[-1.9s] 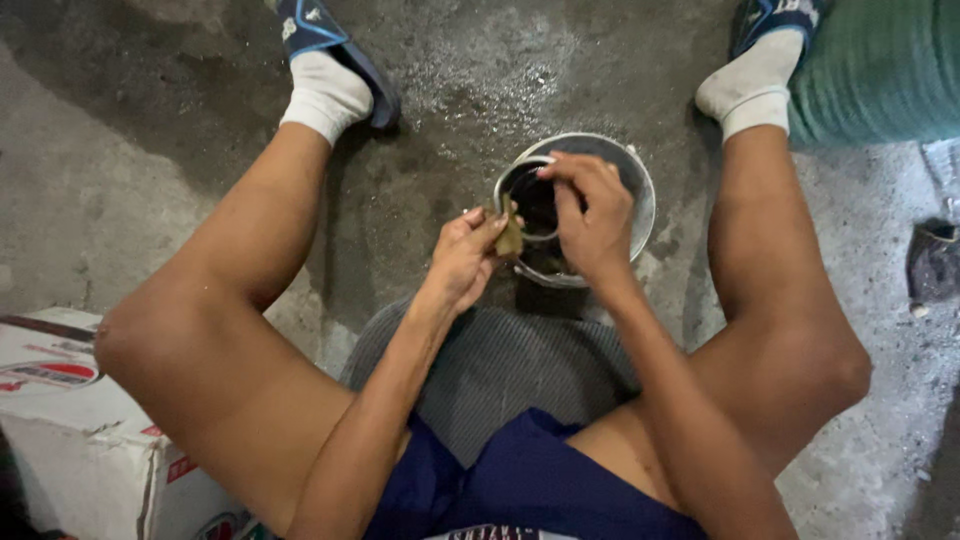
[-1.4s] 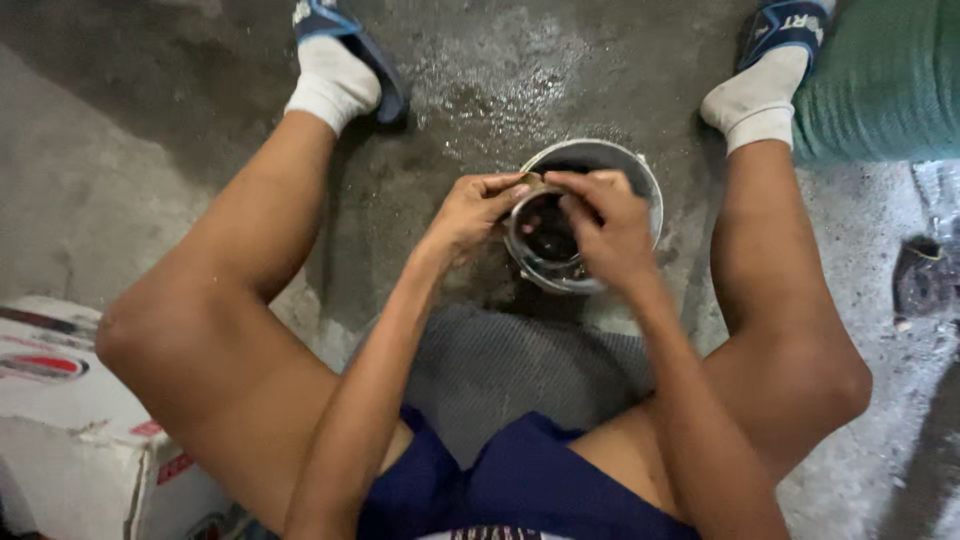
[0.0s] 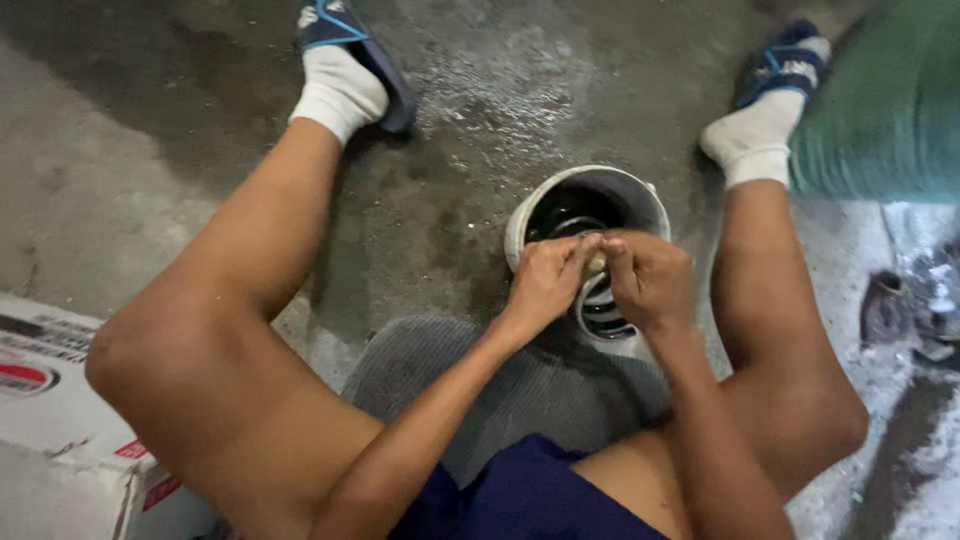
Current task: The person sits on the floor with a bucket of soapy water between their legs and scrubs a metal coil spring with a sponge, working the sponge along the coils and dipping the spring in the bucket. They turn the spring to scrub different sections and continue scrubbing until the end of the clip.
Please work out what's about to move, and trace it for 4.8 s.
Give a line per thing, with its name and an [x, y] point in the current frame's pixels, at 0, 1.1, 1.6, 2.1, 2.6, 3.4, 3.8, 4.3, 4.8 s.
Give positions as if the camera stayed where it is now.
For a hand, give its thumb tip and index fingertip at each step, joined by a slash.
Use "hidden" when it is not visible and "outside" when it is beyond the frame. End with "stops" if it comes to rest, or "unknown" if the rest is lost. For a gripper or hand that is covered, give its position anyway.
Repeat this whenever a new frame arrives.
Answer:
small yellowish sponge: [595, 261] [584, 244] [575, 260] [571, 268] [556, 311] [589, 250] [592, 250] [584, 256] [577, 275]
left hand: [593, 239]/[594, 247] [590, 254]/[578, 248] [575, 264]/[562, 263] [574, 250]/[573, 242] [566, 288]/[565, 279] [591, 240]/[589, 231] [582, 250]/[578, 243] [579, 262]/[575, 252] [580, 271]/[578, 259]
right hand: [615, 238]/[613, 246] [621, 241]/[603, 243] [630, 235]/[605, 242] [623, 237]/[600, 243] [635, 226]/[606, 237] [628, 217]/[614, 232] [625, 227]/[606, 237] [627, 228]/[604, 238] [632, 221]/[608, 234]

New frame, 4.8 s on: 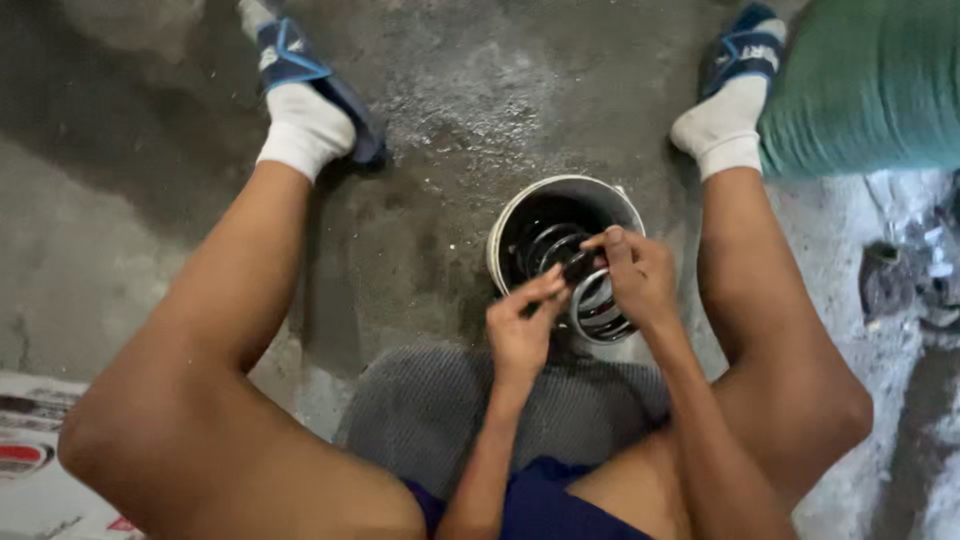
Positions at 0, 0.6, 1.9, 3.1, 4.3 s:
black metal coil spring: [581, 283] [570, 287] [577, 293] [582, 275] [608, 235]
small yellowish sponge: [561, 288] hidden [561, 264] [487, 263] hidden
left hand: [564, 283]/[560, 272] [548, 284]/[548, 271] [544, 271]/[548, 259] [476, 258]/[478, 239] [543, 262]/[539, 241]
right hand: [609, 229]/[588, 243] [596, 235]/[579, 249] [583, 246]/[576, 249] [603, 222]/[581, 239] [676, 184]/[669, 187]

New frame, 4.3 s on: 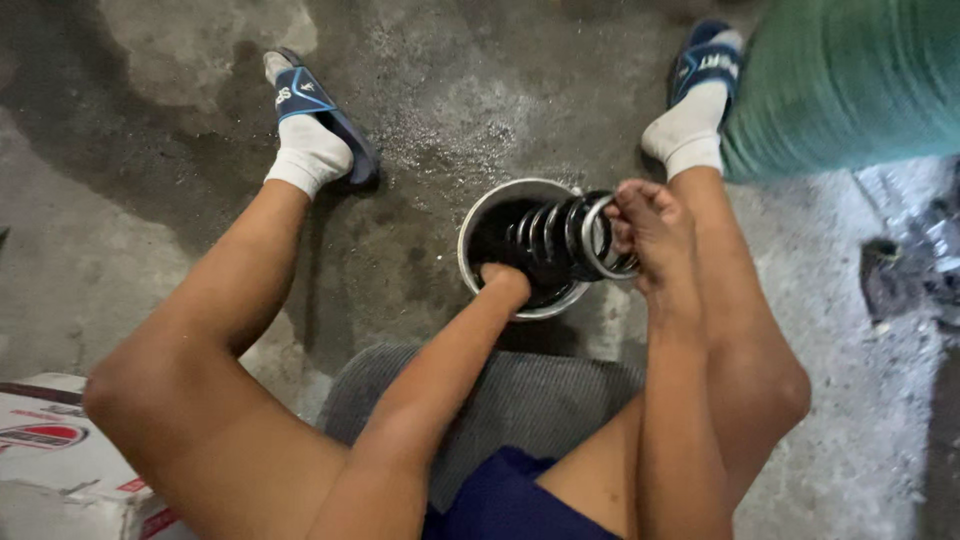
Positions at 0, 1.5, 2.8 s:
black metal coil spring: [570, 235] [584, 249] [575, 237]
left hand: [530, 271]/[528, 252] [551, 251]/[541, 250] [544, 251]/[543, 249]
right hand: [626, 183]/[625, 187] [609, 210]/[615, 209] [616, 190]/[607, 200]

